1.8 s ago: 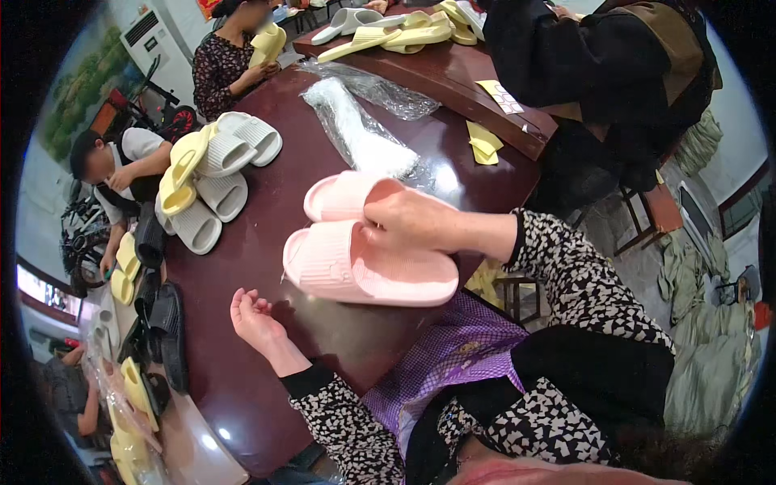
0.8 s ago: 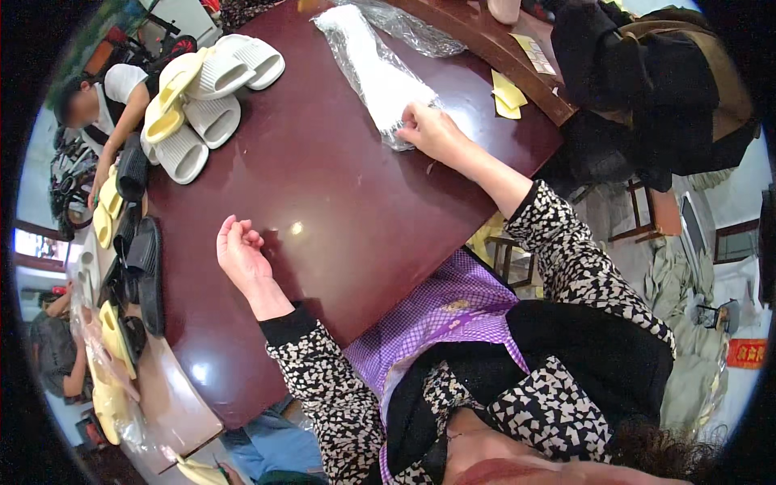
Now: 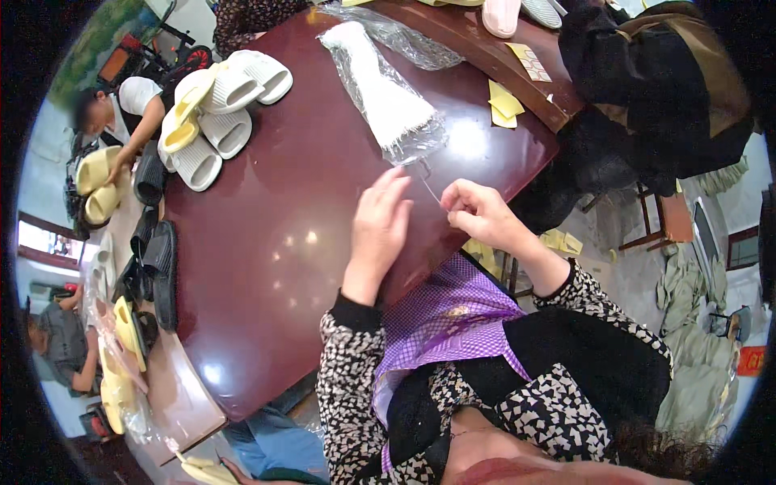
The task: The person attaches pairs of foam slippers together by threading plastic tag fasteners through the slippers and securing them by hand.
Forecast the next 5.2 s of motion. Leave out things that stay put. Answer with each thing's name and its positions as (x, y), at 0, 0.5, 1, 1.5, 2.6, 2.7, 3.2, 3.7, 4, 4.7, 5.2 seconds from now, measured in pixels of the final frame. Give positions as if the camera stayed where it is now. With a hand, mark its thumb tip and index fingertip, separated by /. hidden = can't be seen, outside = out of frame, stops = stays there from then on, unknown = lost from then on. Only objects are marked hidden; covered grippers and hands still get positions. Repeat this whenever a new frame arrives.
thin plastic tag fastener: (432, 193) (395, 167) (412, 203) (379, 261) (313, 280) (324, 287) (309, 275) (310, 243) stops
left hand: (405, 199)/(406, 181) (392, 182)/(396, 173) (420, 240)/(427, 234) (373, 323)/(381, 314) (306, 315)/(311, 296) (299, 318)/(304, 299) (272, 343)/(269, 329) (262, 394)/(233, 372) outside outside outside
right hand: (453, 216)/(447, 206) (409, 119)/(397, 103) (396, 113)/(384, 99) (390, 107)/(381, 93) (335, 283)/(322, 286) (336, 272)/(326, 276) (329, 243)/(323, 246) (323, 234)/(319, 234) stops

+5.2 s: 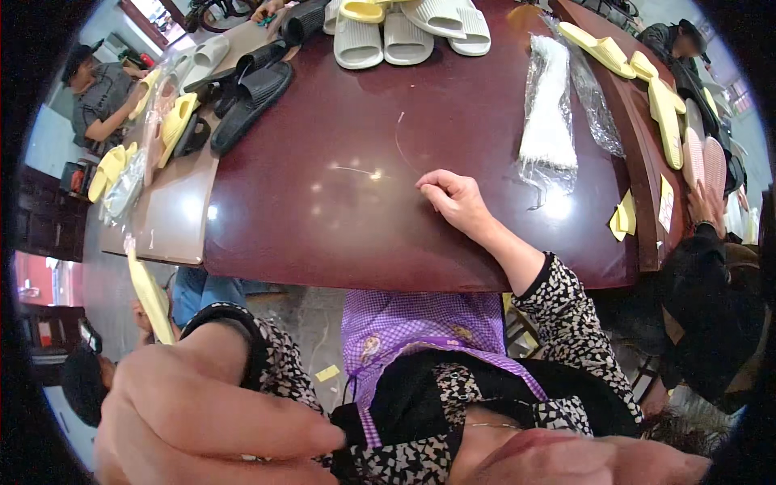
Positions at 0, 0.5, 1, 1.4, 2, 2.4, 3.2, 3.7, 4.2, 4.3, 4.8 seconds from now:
thin plastic tag fastener: (415, 182) (416, 181) (417, 176) (418, 173) (420, 168) (432, 166) (435, 148) (451, 141) (504, 152) (496, 169) (486, 217)
pair of yellow foam slippers: (149, 297) (149, 297) (149, 297) (149, 297) (149, 297) (149, 297) (256, 195) (355, 162) (443, 183) stops
left hand: (129, 409)/(133, 388) (98, 389)/(88, 362) (83, 197)/(77, 112) unknown
right hand: (426, 187)/(421, 185) (426, 186)/(421, 185) (427, 181)/(422, 179) (421, 193)/(417, 190) (429, 173)/(424, 171) (441, 168)/(435, 165) (447, 164)/(441, 161) (458, 155)/(450, 152) (506, 157)/(500, 154) (505, 166)/(498, 162) (499, 188)/(494, 188)

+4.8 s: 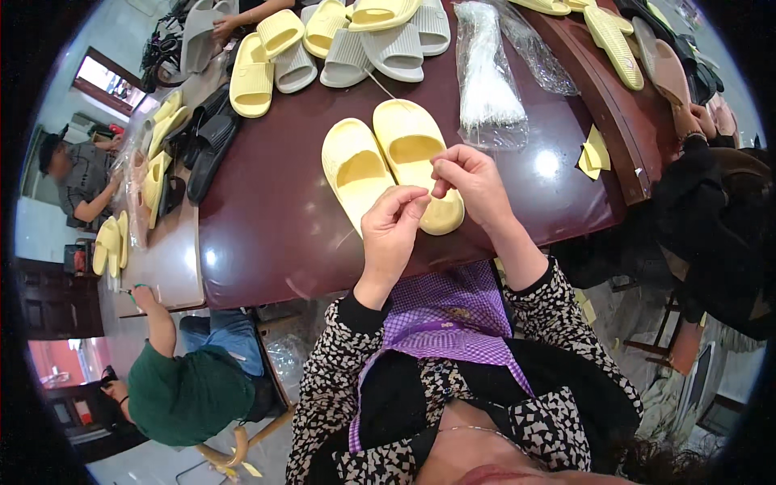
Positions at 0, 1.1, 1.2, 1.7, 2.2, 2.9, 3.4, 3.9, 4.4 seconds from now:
thin plastic tag fastener: (432, 194) (447, 223) (440, 204) (412, 163) (423, 123) (420, 113) (400, 107) (332, 135) (331, 146)
left hand: (422, 200)/(421, 188) (424, 225)/(431, 234) (416, 210)/(422, 219) (388, 170)/(396, 175) (387, 170)/(394, 174) (377, 179)/(380, 178) (375, 165)/(387, 169) (380, 163)/(389, 165) (380, 163)/(390, 163)
right hand: (439, 162)/(435, 164) (463, 211)/(472, 216) (455, 193)/(464, 197) (425, 156)/(435, 158) (434, 97)/(437, 99) (426, 98)/(428, 96) (408, 95)/(410, 86) (326, 128)/(324, 125) (330, 143)/(330, 138)

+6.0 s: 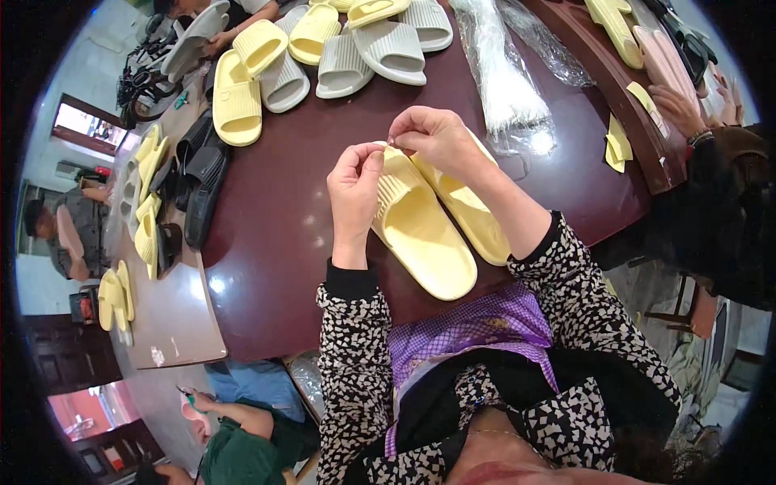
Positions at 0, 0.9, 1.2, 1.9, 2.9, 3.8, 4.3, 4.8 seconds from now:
thin plastic tag fastener: (387, 144) (384, 147) (384, 146) (386, 149) (383, 137) (367, 138) hidden hidden
pair of yellow foam slippers: (439, 212) (439, 212) (439, 212) (439, 212) (438, 207) (463, 198) (525, 97) (622, 37)
left hand: (379, 153)/(383, 151) (374, 151)/(379, 148) (373, 150)/(376, 147) (378, 152)/(381, 150) (332, 153)/(330, 145) (321, 162)/(318, 153) stops
right hand: (398, 138)/(395, 136) (396, 149)/(394, 145) (395, 150)/(393, 143) (396, 149)/(395, 137) (442, 192)/(449, 183) (461, 170)/(472, 170) (537, 62)/(543, 65) (550, 61)/(552, 60)

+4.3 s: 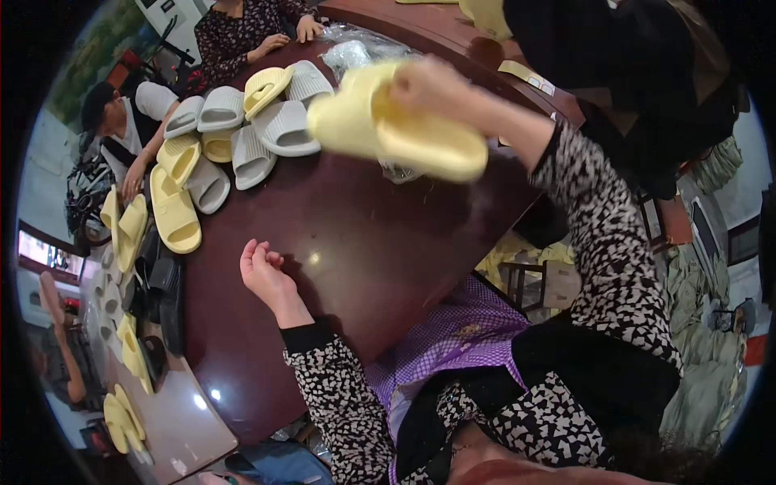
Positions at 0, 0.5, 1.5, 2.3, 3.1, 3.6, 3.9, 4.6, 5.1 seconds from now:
pair of yellow foam slippers: (398, 124) (470, 26) (470, 26) hidden hidden hidden hidden hidden hidden
thin plastic tag fastener: hidden hidden (438, 194) (423, 188) (383, 326) (314, 362) (321, 345) (348, 272) (354, 262)
left hand: (261, 242)/(256, 236) (261, 246)/(255, 239) (314, 222)/(309, 215) (413, 198)/(415, 195) (358, 337)/(360, 334) (309, 372)/(311, 367) (317, 354)/(322, 346) (360, 285)/(358, 272) (323, 324)/(321, 323)
right hand: (402, 87)/(411, 87) (418, 80)/(420, 78) (452, 218)/(452, 209) (414, 135)/(405, 122) (403, 126)/(393, 116) (391, 128)/(379, 117) (344, 293)/(321, 299) (339, 248)/(331, 261) (335, 203)/(327, 216)

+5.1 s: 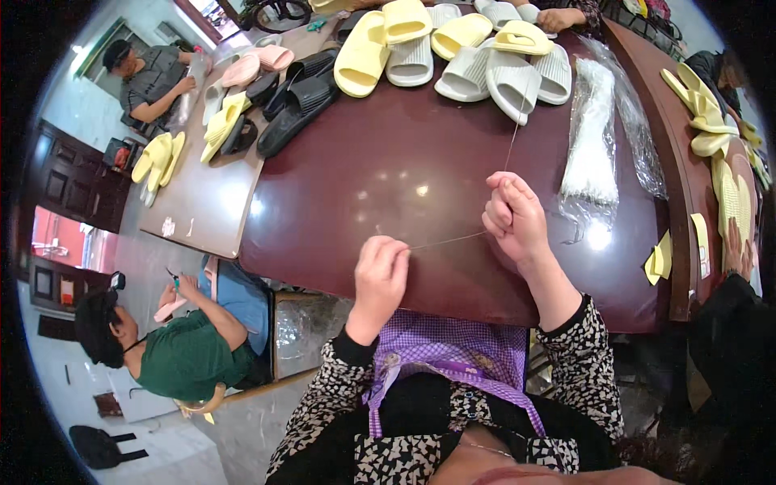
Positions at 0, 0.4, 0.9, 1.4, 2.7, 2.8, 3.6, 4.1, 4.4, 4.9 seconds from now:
thin plastic tag fastener: (475, 234) (472, 231) (513, 188) (525, 184) (512, 188) (516, 186) (513, 205) (514, 211) (516, 215) (515, 191)
pair of yellow foam slippers: (491, 36) (491, 36) (491, 36) (491, 36) (497, 40) (494, 38) (472, 39) (477, 33) outside (313, 93)
left hand: (403, 250)/(403, 249) (377, 249)/(378, 246) (458, 115)/(461, 98) (508, 92)/(523, 64) (496, 28)/(495, 15) (500, 32)/(502, 17) (474, 27)/(469, 31) (484, 17)/(474, 23) outside (307, 60)/(318, 67)
right hand: (507, 179)/(492, 182) (493, 182)/(480, 186) (532, 161)/(520, 159) (547, 157)/(537, 154) (534, 166)/(524, 164) (530, 165)/(520, 165) (529, 176)/(519, 176) (528, 172)/(516, 173) (530, 171)/(520, 170) (531, 157)/(521, 153)

